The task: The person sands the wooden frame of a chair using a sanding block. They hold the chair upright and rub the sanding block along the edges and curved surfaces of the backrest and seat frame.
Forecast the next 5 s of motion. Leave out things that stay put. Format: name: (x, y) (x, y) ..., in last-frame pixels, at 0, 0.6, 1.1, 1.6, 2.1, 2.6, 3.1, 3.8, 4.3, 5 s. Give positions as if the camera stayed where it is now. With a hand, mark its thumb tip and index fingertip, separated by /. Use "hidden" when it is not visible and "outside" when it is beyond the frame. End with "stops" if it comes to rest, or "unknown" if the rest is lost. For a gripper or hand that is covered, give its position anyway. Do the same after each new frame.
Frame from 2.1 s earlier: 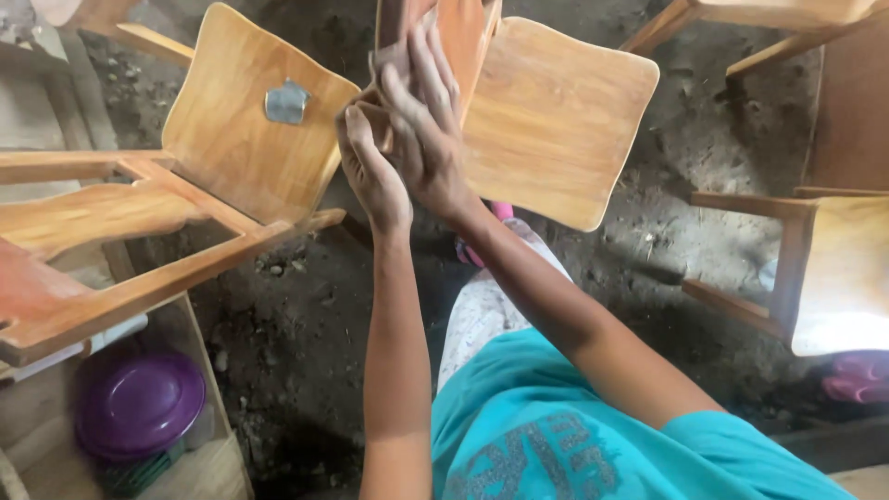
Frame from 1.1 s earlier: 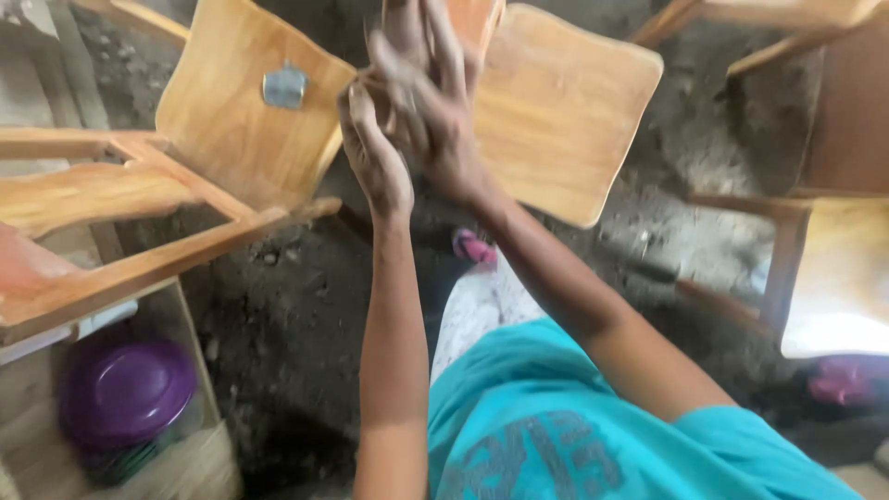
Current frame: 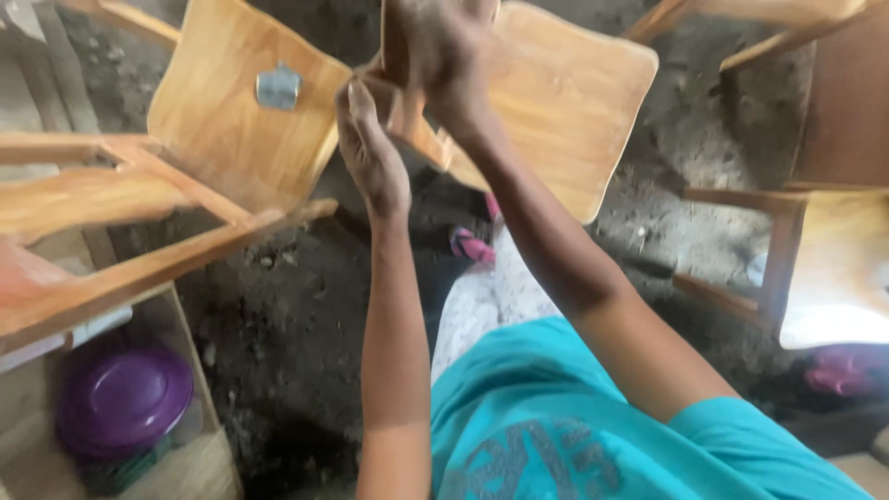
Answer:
folded brown sandpaper: (424, 35) (486, 143) (415, 98) (387, 97) (475, 123) (380, 87) (348, 71) (412, 60) (363, 89) (446, 119)
left hand: (356, 89)/(386, 77) (410, 90)/(394, 51) (359, 50)/(389, 59) (319, 81)/(364, 75) (317, 86)/(360, 79) (313, 97)/(330, 71) (356, 81)/(330, 75) (323, 101)/(330, 75) (315, 105)/(328, 74) (323, 103)/(326, 77)
right hand: (439, 25)/(437, 50) (510, 124)/(497, 98) (444, 96)/(417, 62) (399, 104)/(383, 71) (476, 108)/(460, 92) (390, 97)/(402, 97) (362, 79)/(390, 94) (410, 79)/(420, 69) (385, 94)/(381, 94) (456, 119)/(447, 140)

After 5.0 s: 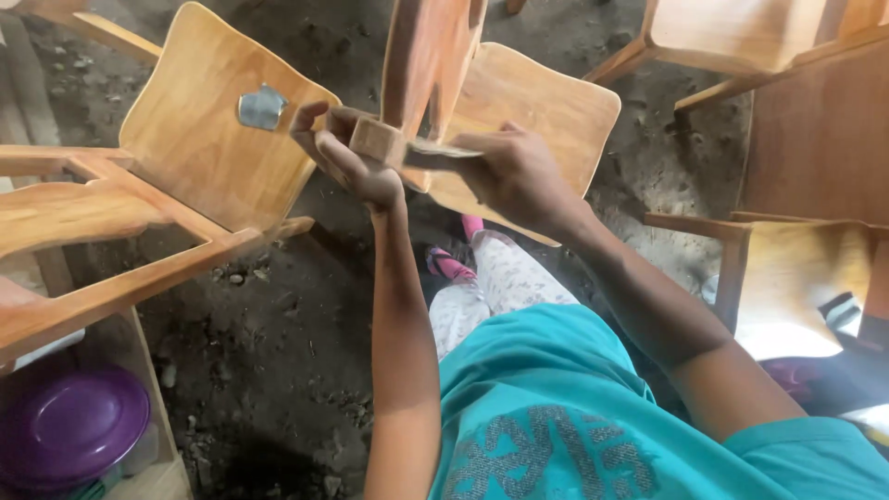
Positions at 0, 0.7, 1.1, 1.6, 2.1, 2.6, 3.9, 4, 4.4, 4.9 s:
folded brown sandpaper: (442, 154) (402, 112) (440, 102) (397, 103) (389, 115) (417, 112) (466, 140) (464, 141) (409, 92) (414, 101)
left hand: (324, 133)/(327, 109) (321, 128)/(327, 105) (324, 119)/(325, 102) (329, 107)/(339, 99) (313, 117)/(367, 123) (319, 109)/(369, 123) (408, 119)/(404, 4) (412, 121)/outside (389, 202)/(404, 82) (403, 158)/(398, 91)
right hand: (451, 154)/(442, 172) (411, 123)/(438, 121) (427, 111)/(448, 112) (397, 118)/(431, 119) (381, 120)/(409, 125) (403, 114)/(417, 128) (445, 144)/(447, 134) (444, 144)/(448, 136) (398, 89)/(426, 117) (412, 103)/(443, 121)

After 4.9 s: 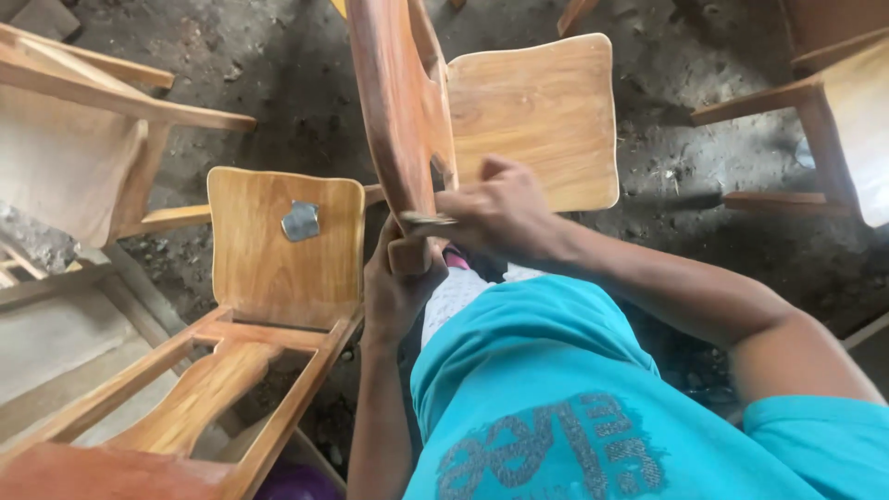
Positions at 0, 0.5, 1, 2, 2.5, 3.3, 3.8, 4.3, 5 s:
folded brown sandpaper: (426, 221) (406, 222) (373, 121) outside outside outside outside outside outside
left hand: (438, 253)/(408, 205) (433, 250)/(415, 224) (434, 258)/(403, 202) (424, 172)/(362, 119) (417, 139)/(362, 103) (417, 138)/(356, 105) (416, 137)/(358, 101) (369, 136)/(348, 116) (316, 172)/(358, 144)
right hand: (426, 223)/(457, 223) (415, 225)/(430, 224) (366, 140)/(411, 148) outside outside outside outside (390, 4)/outside outside

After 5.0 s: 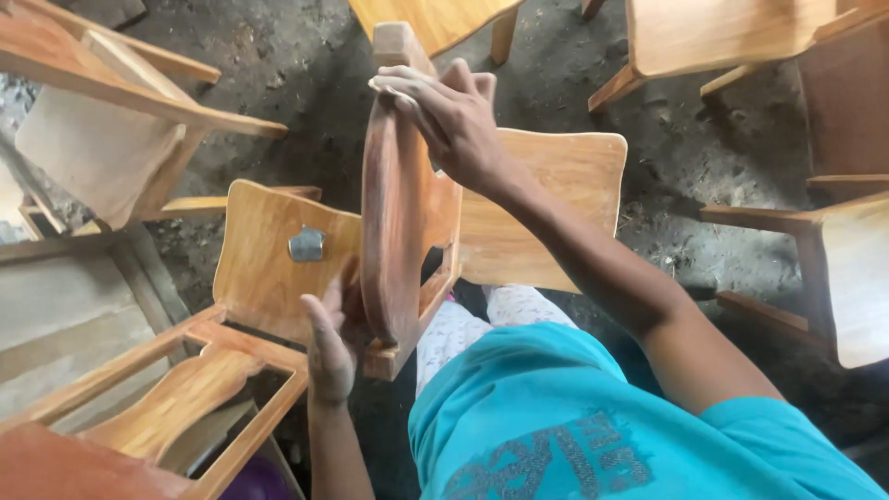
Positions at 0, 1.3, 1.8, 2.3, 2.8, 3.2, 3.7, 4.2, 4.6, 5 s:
folded brown sandpaper: (385, 87) (531, 252) (504, 278) (461, 281) (461, 278) (453, 275) (456, 270) (441, 270) (481, 255) (460, 264)
left hand: (302, 302)/(351, 257) (404, 354)/(376, 341) (401, 334)/(382, 332) (401, 334)/(379, 322) (408, 330)/(388, 322) (403, 329)/(379, 316) (391, 337)/(374, 326) (391, 339)/(365, 335) (392, 334)/(367, 325) (392, 338)/(361, 329)
right hand: (402, 103)/(373, 86) (562, 231)/(536, 220) (509, 287)/(504, 279) (462, 285)/(451, 273) (467, 287)/(462, 272) (461, 282)/(447, 271) (460, 274)/(458, 280) (455, 268)/(434, 273) (481, 265)/(470, 252) (463, 269)/(452, 260)

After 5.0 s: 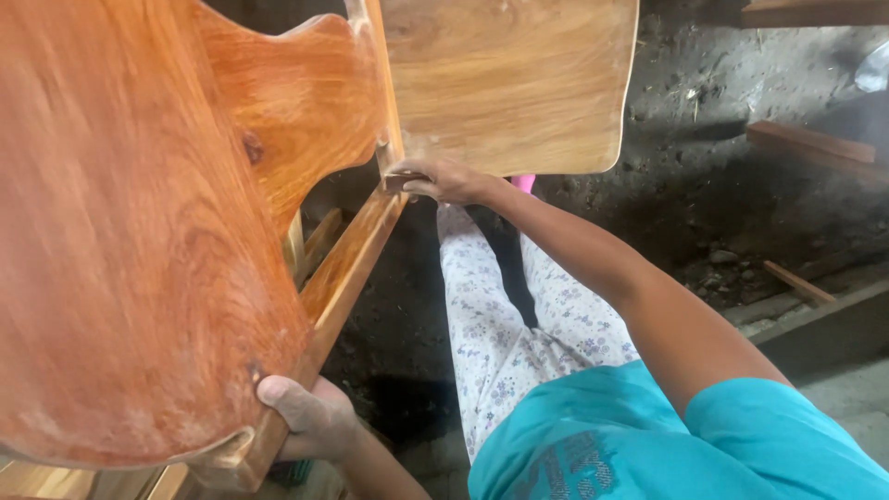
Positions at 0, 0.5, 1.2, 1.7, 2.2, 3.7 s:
folded brown sandpaper: (399, 181) (380, 186) (425, 174) (384, 189) (417, 195) (353, 217)
left hand: (266, 382)/(199, 388) (270, 384)/(217, 381) (271, 383)/(245, 368) (266, 393)/(183, 410) (262, 386)/(200, 385) (306, 367)/(245, 364)
right hand: (403, 188)/(386, 176) (372, 198)/(376, 185) (433, 184)/(421, 168) (388, 194)/(377, 187) (430, 203)/(410, 205) (369, 224)/(345, 222)

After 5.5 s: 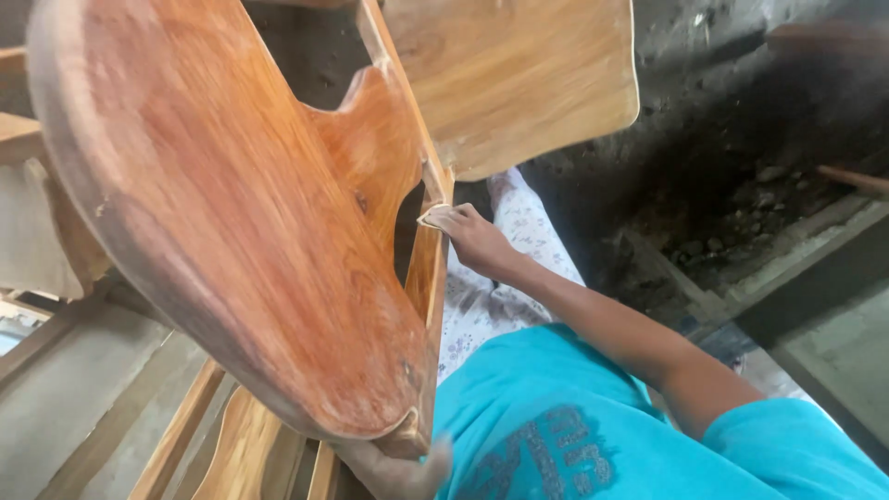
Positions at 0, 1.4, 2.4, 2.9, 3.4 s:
folded brown sandpaper: (435, 218) (434, 232) (458, 171) (378, 53) (385, 66)
right hand: (453, 223)/(427, 217) (479, 250)/(428, 235) (463, 180)/(447, 163) (399, 80)/(368, 74) (392, 85)/(370, 80)

